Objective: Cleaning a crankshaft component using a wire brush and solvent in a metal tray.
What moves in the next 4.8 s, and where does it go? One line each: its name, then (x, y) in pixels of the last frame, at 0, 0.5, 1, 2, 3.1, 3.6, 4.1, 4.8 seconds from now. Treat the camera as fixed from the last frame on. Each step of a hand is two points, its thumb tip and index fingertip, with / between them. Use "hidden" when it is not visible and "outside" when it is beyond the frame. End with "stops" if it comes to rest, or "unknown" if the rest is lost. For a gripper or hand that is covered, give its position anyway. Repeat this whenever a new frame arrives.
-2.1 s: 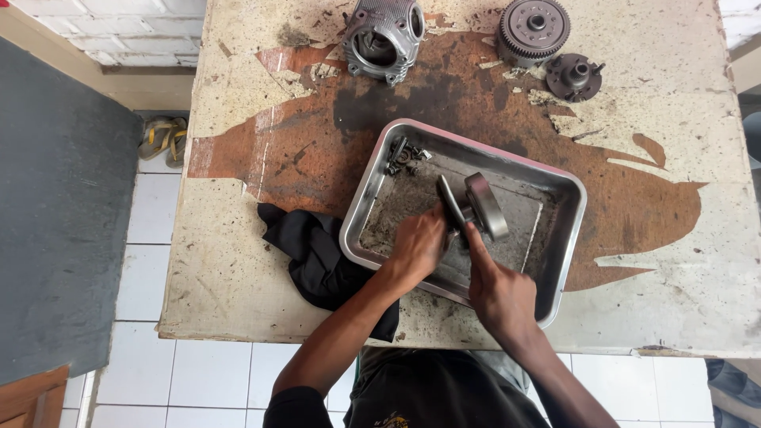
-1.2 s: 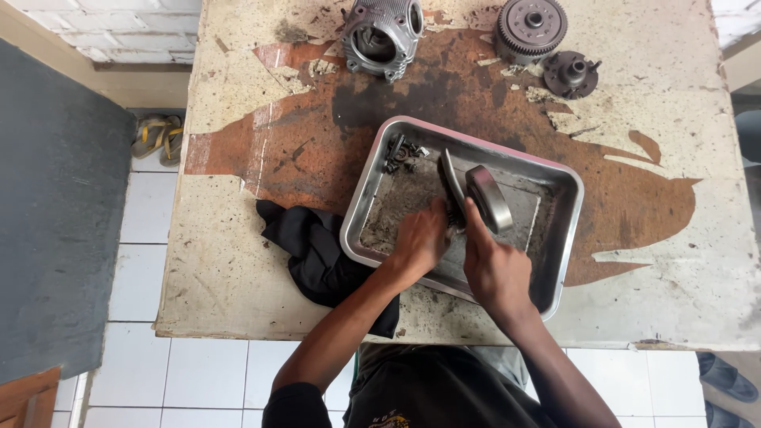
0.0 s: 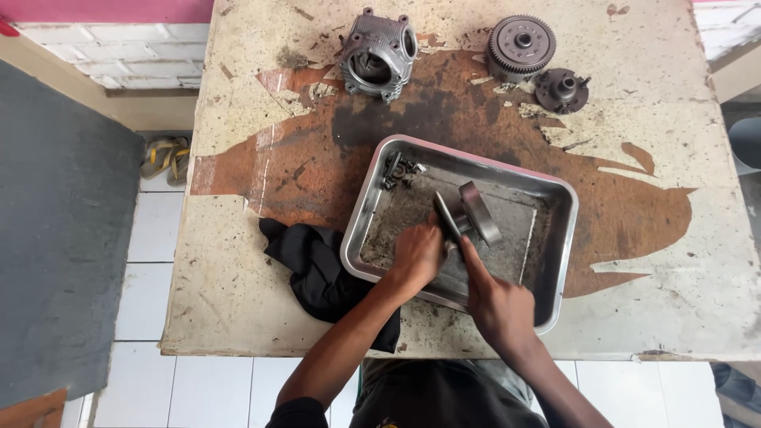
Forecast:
dark-handled wire brush: (449, 221) (448, 213) (446, 209) (451, 196) (454, 226) (454, 213) (453, 197) (457, 222)
left hand: (443, 248)/(433, 222) (439, 234)/(435, 225) (442, 230)/(439, 220) (444, 230)/(441, 225) (448, 244)/(440, 226) (443, 249)/(439, 221) (447, 245)/(439, 216) (441, 244)/(439, 224)
right hand: (473, 278)/(460, 239) (472, 268)/(470, 230) (470, 262)/(467, 227) (474, 251)/(471, 215) (473, 278)/(463, 243) (475, 269)/(463, 236) (472, 252)/(467, 221) (480, 266)/(469, 236)

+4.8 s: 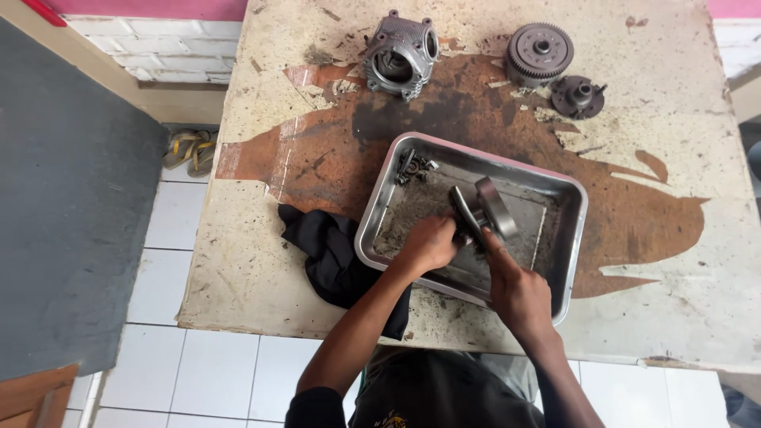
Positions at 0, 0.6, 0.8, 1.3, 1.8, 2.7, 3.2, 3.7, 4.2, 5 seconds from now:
dark-handled wire brush: (467, 216) (472, 223) (451, 207) (455, 206) (464, 216) (474, 236) (471, 233) (454, 212) (453, 209) (452, 206)
left hand: (450, 242)/(449, 224) (460, 246)/(453, 232) (457, 241)/(452, 228) (458, 240)/(455, 227) (455, 245)/(453, 229) (453, 253)/(447, 244) stops
right hand: (488, 260)/(478, 230) (496, 262)/(488, 230) (479, 249)/(466, 220) (477, 248)/(465, 219) (487, 259)/(475, 228) (495, 278)/(483, 248) (492, 270)/(482, 242) (477, 258)/(468, 229) stops

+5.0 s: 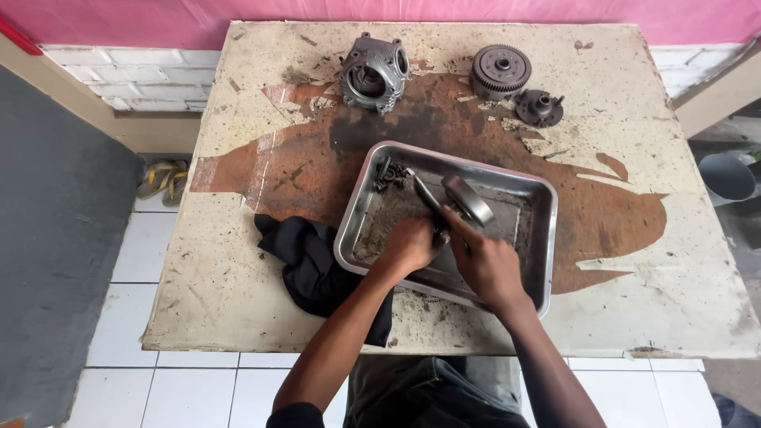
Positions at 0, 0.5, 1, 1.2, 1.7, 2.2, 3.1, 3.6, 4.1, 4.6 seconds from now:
dark-handled wire brush: (428, 199) (421, 198) (429, 212) (441, 225) (430, 210) (433, 204) (435, 213) (446, 223) (444, 229) (438, 211)
right hand: (458, 242)/(445, 215) (447, 241)/(435, 211) (456, 252)/(445, 224) (465, 259)/(455, 232) (450, 251)/(441, 223) (453, 249)/(445, 218) (453, 255)/(446, 225) (464, 264)/(456, 234) (459, 263)/(451, 231) (454, 252)/(450, 222)

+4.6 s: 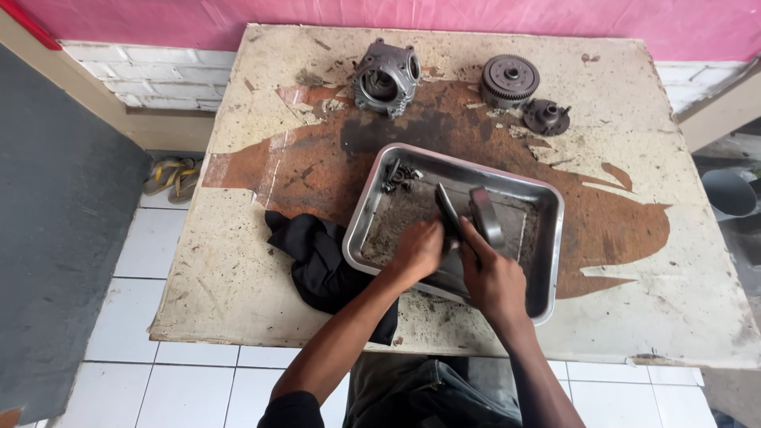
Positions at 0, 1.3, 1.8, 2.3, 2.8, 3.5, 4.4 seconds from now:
round steel drum with geared shaft: (483, 219) (485, 219) (487, 222) (491, 219) (489, 221) (487, 215) (492, 205)
dark-handled wire brush: (449, 212) (446, 199) (453, 205) (460, 205) (455, 207) (453, 199) (454, 193)
left hand: (440, 245)/(441, 235) (439, 244)/(445, 225) (441, 243)/(449, 223) (452, 244)/(450, 227) (450, 250)/(452, 230) (451, 248)/(449, 228) (458, 243)/(452, 226)
right hand: (465, 253)/(461, 223) (458, 244)/(454, 214) (466, 251)/(460, 219) (471, 248)/(467, 218) (468, 256)/(465, 222) (468, 245)/(463, 212) (465, 228)/(459, 203)

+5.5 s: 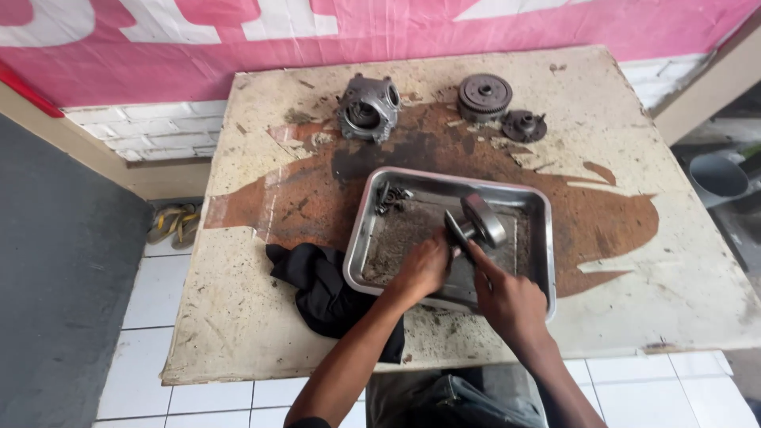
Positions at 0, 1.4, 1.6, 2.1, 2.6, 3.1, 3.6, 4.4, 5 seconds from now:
dark-handled wire brush: (459, 237) (448, 224) (449, 231) (454, 234) (460, 241) (451, 240) (446, 241) (448, 224) (444, 224)
right hand: (476, 274)/(467, 243) (466, 264)/(461, 242) (469, 269)/(463, 245) (471, 269)/(464, 241) (481, 278)/(472, 246) (474, 273)/(461, 246) (468, 276)/(459, 249) (466, 258)/(458, 231) (466, 259)/(456, 232)

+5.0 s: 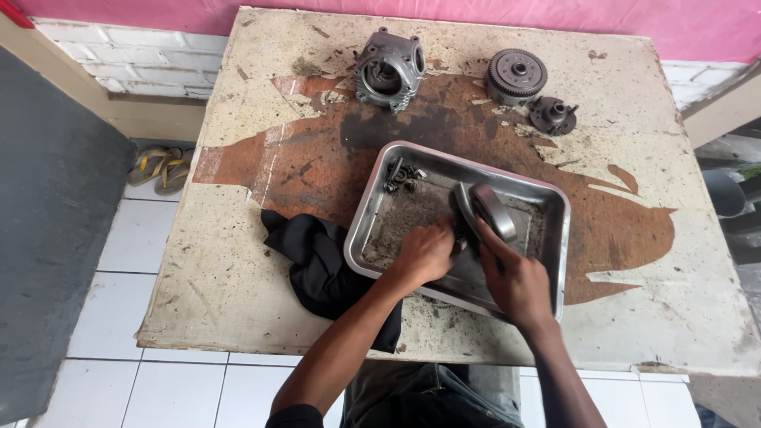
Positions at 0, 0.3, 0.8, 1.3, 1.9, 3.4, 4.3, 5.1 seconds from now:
round steel drum with geared shaft: (491, 214) (496, 214) (492, 214) (492, 214) (492, 213) (494, 217) (508, 211) (523, 213)
dark-handled wire brush: (465, 212) (461, 201) (470, 216) (484, 232) (485, 239) (472, 217) (492, 205) (499, 200)
left hand: (447, 247)/(445, 222) (450, 250)/(449, 224) (451, 250)/(448, 222) (453, 249)/(450, 221) (458, 249)/(449, 221) (452, 252)/(449, 219) (461, 234)/(462, 205) (477, 238)/(469, 196)
right hand: (484, 252)/(477, 222) (478, 238)/(470, 212) (485, 255)/(480, 228) (500, 271)/(494, 241) (504, 278)/(496, 247) (494, 257)/(486, 233) (501, 251)/(501, 219) (508, 245)/(509, 214)

